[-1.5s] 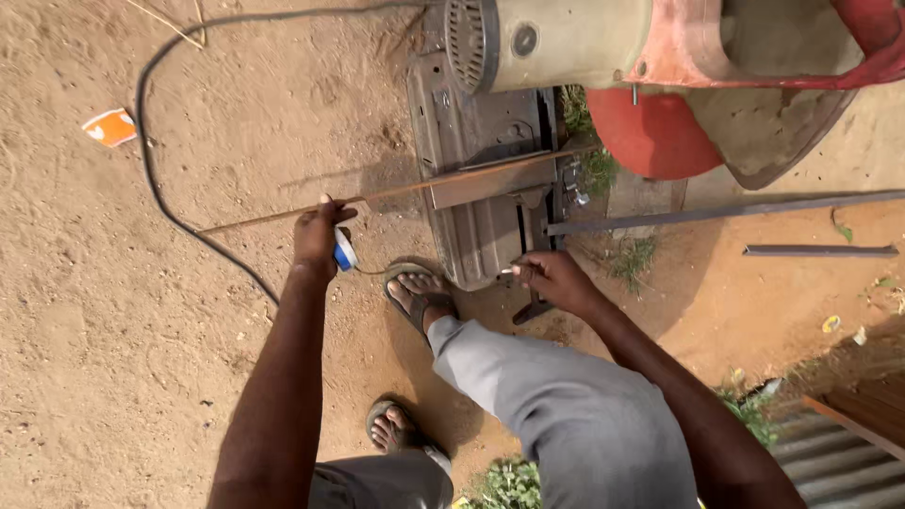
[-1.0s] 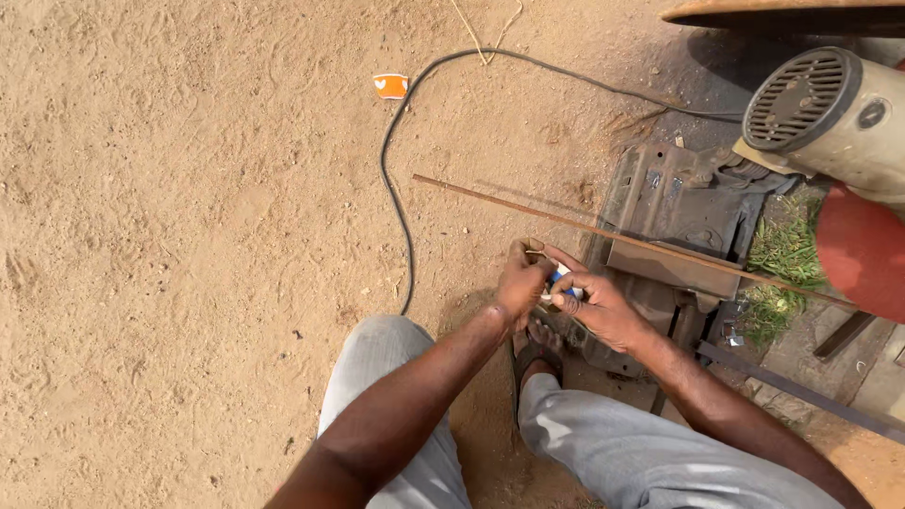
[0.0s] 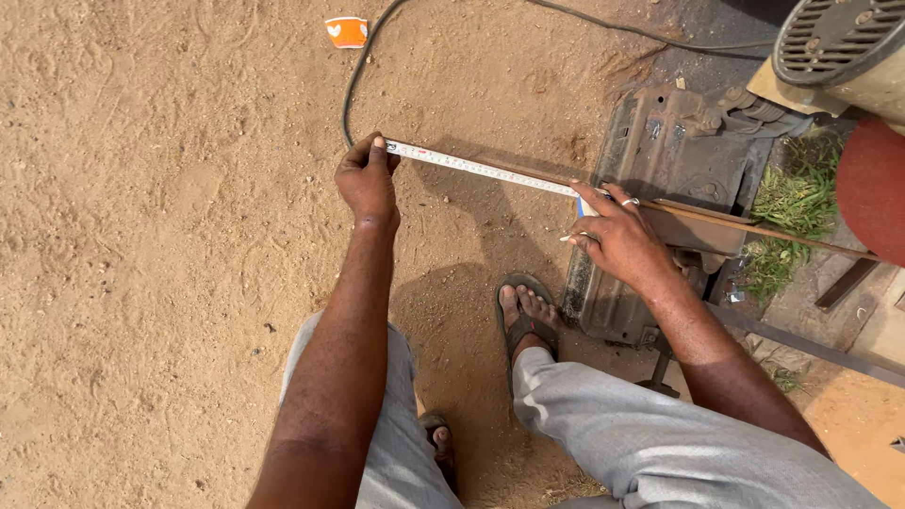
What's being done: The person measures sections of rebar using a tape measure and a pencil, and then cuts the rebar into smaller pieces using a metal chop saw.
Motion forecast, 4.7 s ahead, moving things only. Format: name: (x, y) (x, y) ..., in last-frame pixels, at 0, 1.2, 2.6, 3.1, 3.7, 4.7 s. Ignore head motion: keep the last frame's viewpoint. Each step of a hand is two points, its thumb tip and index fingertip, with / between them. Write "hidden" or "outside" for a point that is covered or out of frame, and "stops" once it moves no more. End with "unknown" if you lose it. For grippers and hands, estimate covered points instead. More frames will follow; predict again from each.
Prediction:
blue and white tape measure: (585, 206) (595, 218) (597, 218) (594, 220) (591, 221) (655, 295)
white chalk pencil: (568, 238) (562, 157) (559, 162) (557, 164) (575, 162) (632, 305)
long rusty rebar: (665, 209) (657, 190) (645, 184) (637, 185) (645, 191) (812, 234)
left hand: (378, 142)/(380, 136) (571, 185)/(576, 195) (574, 185)/(582, 189) (571, 182)/(580, 188) (572, 185)/(577, 196) (492, 169)/(488, 166)
right hand: (577, 247)/(576, 235) (562, 168)/(558, 158) (560, 171)/(557, 162) (560, 171)/(559, 165) (574, 171)/(572, 166) (629, 303)/(650, 267)

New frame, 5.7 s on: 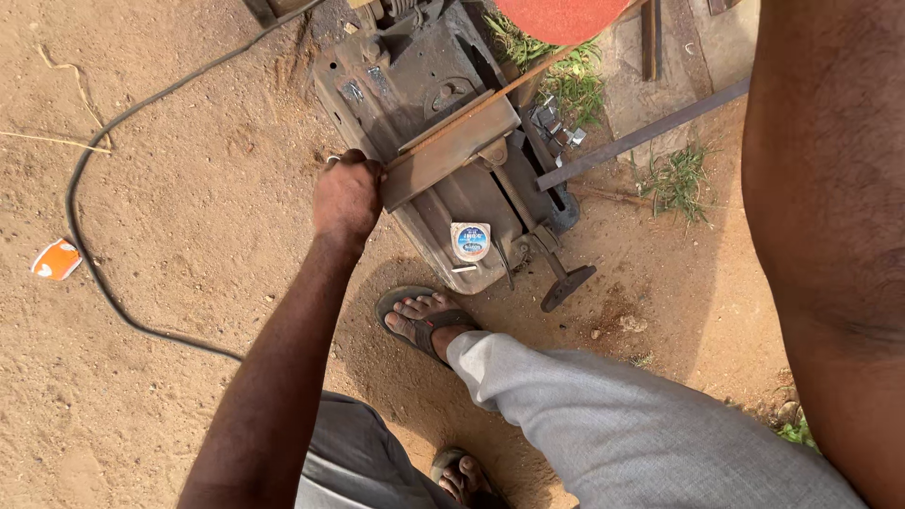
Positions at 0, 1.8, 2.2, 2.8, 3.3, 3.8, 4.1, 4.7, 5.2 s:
blue and white tape measure: (471, 240) (471, 240) (471, 240) (471, 240) (471, 240) (466, 246) (457, 241) (333, 229) (318, 203)
long rusty rebar: (502, 92) (466, 125) hidden hidden hidden (649, 24) stops
metal chop saw with red handle: (552, 14) (510, 59) (513, 109) (515, 121) (516, 110) outside stops
left hand: (376, 182)/(375, 175) (403, 166)/(386, 171) (413, 134)/(396, 133) (412, 150)/(396, 138) (409, 153)/(402, 137) (414, 240)/(414, 230) (441, 251)/(434, 243) (350, 233)/(343, 201) (323, 216)/(315, 198)
right hand: (394, 325)/(400, 306) (634, 82)/(621, 29) (649, 120)/(634, 111) (651, 142)/(632, 114) (630, 168)/(637, 51) (475, 246)/(474, 215) (464, 264)/(455, 208) (521, 132)/(519, 125) (513, 92)/(511, 85)

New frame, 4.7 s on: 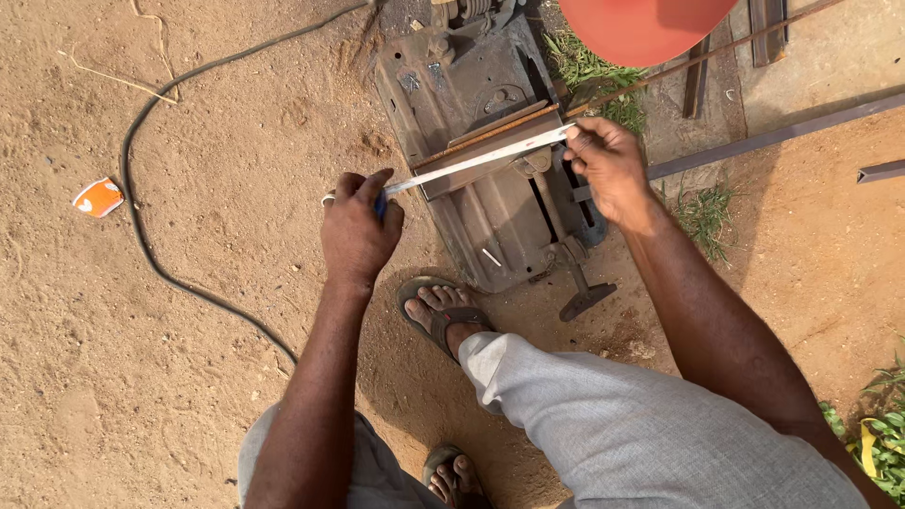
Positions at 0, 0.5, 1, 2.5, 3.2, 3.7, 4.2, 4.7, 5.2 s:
blue and white tape measure: (380, 204) (370, 179) (348, 178) (275, 293) stops
long rusty rebar: (700, 59) (700, 59) (700, 59) (715, 38) (639, 80) (613, 95) (612, 104) stops
left hand: (394, 211)/(392, 181) (371, 192)/(367, 174) (372, 188)/(365, 172) (342, 232)/(327, 212) (362, 212)/(359, 203) (370, 211)/(370, 207) (381, 212)/(380, 207) (392, 215)/(390, 210) (400, 223)/(397, 218)
right hand: (566, 144)/(565, 137) (560, 108)/(559, 102) (562, 109)/(563, 102) (619, 91)/(614, 89) (613, 112)/(614, 117) (616, 87)/(617, 86) (638, 89)/(633, 88) (644, 89)/(642, 88) (646, 81)/(645, 83)

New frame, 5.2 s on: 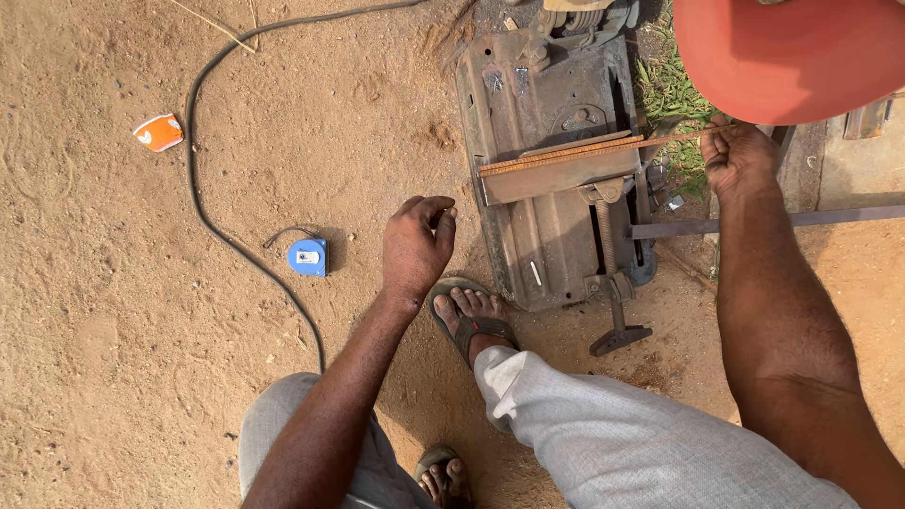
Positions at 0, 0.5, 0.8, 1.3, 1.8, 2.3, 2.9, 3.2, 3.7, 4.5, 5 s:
long rusty rebar: (686, 136) (690, 138) (689, 143) (689, 143) (682, 144) (691, 142) (695, 134) (697, 129) (712, 116) hidden hidden
short rebar piece: (560, 154) (560, 154) (560, 154) (560, 154) (568, 157) (575, 155) (587, 149) (590, 146) (576, 143) hidden hidden
metal chop saw with red handle: (775, 25) (775, 25) (775, 25) (775, 25) (775, 25) (775, 25) (775, 25) (775, 25) (736, 31) (790, 116) (708, 185)
left hand: (452, 212)/(450, 206) (494, 236)/(498, 214) (549, 235)/(552, 218) (543, 207)/(543, 181) (532, 199)/(544, 140) (531, 181)/(536, 148) (515, 173)/(526, 146) (515, 172)/(527, 145) (503, 173)/(513, 143) (509, 177)/(522, 143) (514, 166)/(529, 137)
right hand: (726, 117)/(724, 118) (728, 125)/(725, 121) (728, 128)/(724, 128) (740, 126)/(733, 128) (738, 131)/(733, 131) (718, 132)/(723, 130) (712, 124)/(713, 119) (712, 121)/(715, 117) (443, 309)/(449, 288) (845, 193)/outside (828, 225)/(819, 223)

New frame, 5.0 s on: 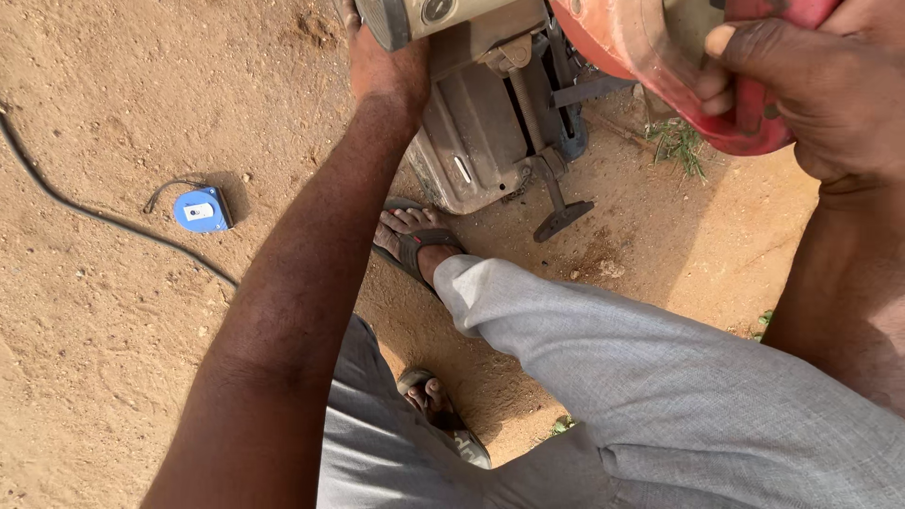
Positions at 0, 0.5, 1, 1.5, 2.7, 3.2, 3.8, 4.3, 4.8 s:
long rusty rebar: hidden hidden hidden hidden (536, 1) outside (532, 45) (521, 94) outside
short rebar piece: hidden hidden hidden (455, 11) (274, 114) (260, 111) (431, 246) (334, 173) (284, 107)
short rebar piece: hidden hidden hidden (465, 20) (327, 202) stops
metal chop saw with red handle: (580, 17) (579, 46) (580, 19) outside outside stops
left hand: (399, 64)/(406, 22) (410, 52)/(408, 21) (409, 68)/(415, 20) (388, 73)/(404, 12) (283, 196)/(274, 184) (275, 203)/(263, 189) (395, 291)/(397, 281) (328, 235)/(327, 228) (279, 193)/(271, 177)
right hand: (739, 44)/(729, 43) (715, 56)/(704, 57) (696, 67)/(711, 0) outside outside outside outside outside outside

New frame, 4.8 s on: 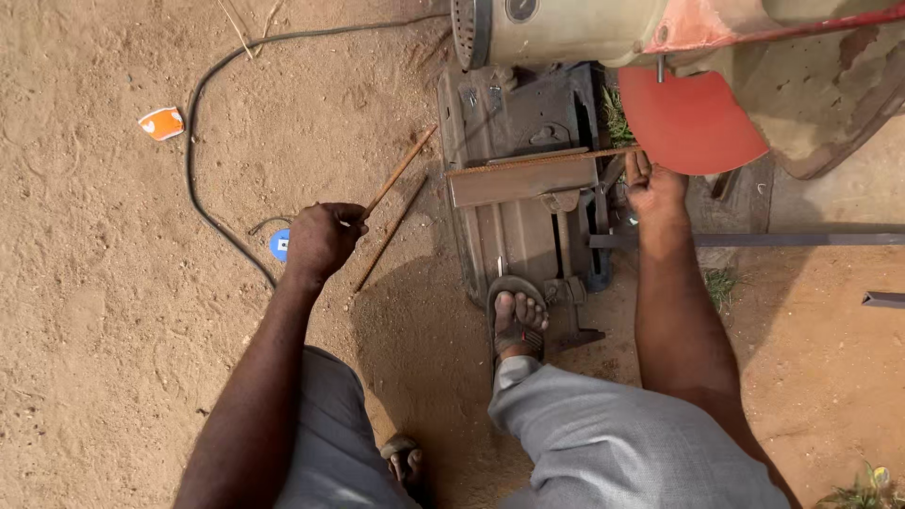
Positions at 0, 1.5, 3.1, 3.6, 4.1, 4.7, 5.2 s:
long rusty rebar: (608, 153) (599, 142) (607, 121) hidden hidden (803, 120) (863, 83)
short rebar piece: (397, 173) (524, 152) (536, 128) hidden hidden hidden hidden
metal chop saw with red handle: (658, 31) (658, 31) (673, 63) (594, 127) (597, 162) (575, 147) (593, 120)
left hand: (368, 228)/(368, 216) (473, 152)/(472, 134) (479, 143)/(473, 139) (484, 146)/(484, 131) (491, 162)/(475, 131) (475, 189)/(473, 170) (482, 157)/(479, 129)
right hand: (658, 140)/(654, 148) (682, 193)/(690, 186) (803, 106)/(819, 55) (715, 155)/(699, 142) (701, 187)/(690, 172) (617, 243)/(655, 167) (628, 232)/(676, 156)

